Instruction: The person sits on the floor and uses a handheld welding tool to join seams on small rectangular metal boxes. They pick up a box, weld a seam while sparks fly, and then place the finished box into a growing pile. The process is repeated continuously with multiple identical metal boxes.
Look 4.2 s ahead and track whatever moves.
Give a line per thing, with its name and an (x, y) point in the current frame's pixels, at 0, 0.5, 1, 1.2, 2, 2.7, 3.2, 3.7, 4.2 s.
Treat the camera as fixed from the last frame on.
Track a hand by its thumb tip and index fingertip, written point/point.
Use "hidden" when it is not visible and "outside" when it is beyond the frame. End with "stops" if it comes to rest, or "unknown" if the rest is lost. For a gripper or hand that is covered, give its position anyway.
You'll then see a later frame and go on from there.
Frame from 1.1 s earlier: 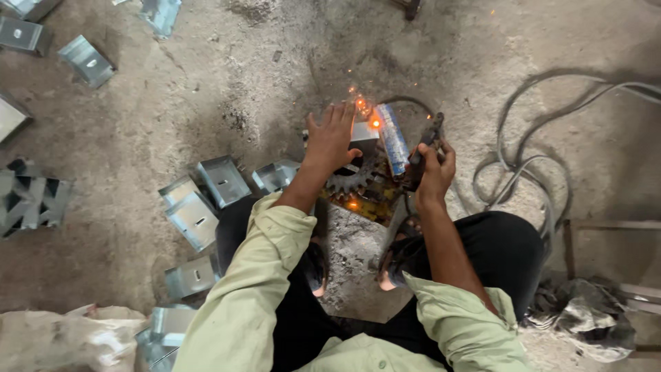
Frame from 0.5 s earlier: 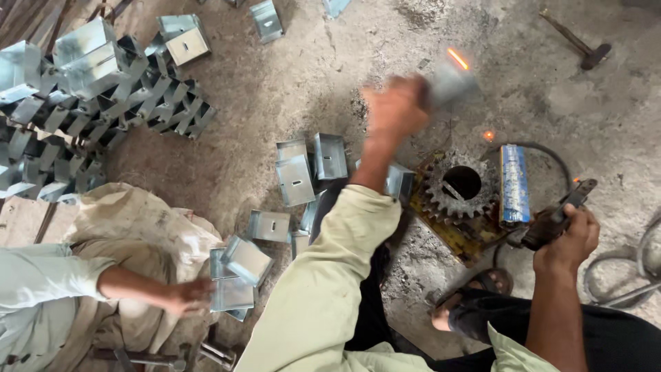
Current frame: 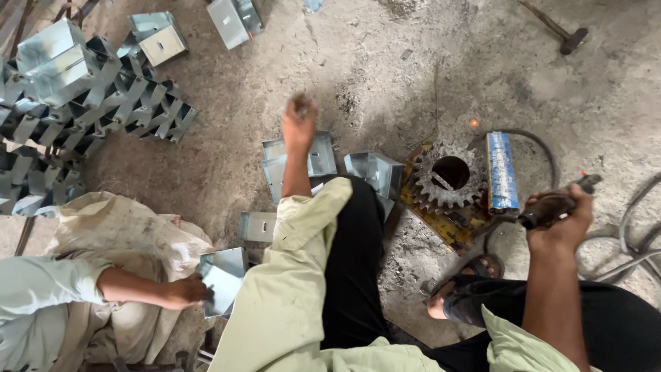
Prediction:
welding electrode holder: (556, 205) (544, 201) (536, 195) (539, 193) outside outside outside outside outside
small rectangular metal box: (310, 206) (316, 203) (326, 207) (328, 147) (486, 149) (465, 153) stops
left hand: (316, 107)/(303, 99) (342, 238)/(337, 209) (332, 205)/(330, 204) (315, 178)/(322, 169) (497, 162)/(519, 123) outside outside (566, 209)/(578, 201) (506, 211)/(504, 210)
right hand: (579, 189)/(564, 187) (560, 187)/(544, 191) (551, 195)/(523, 182) (556, 193)/(525, 181) outside outside outside outside outside

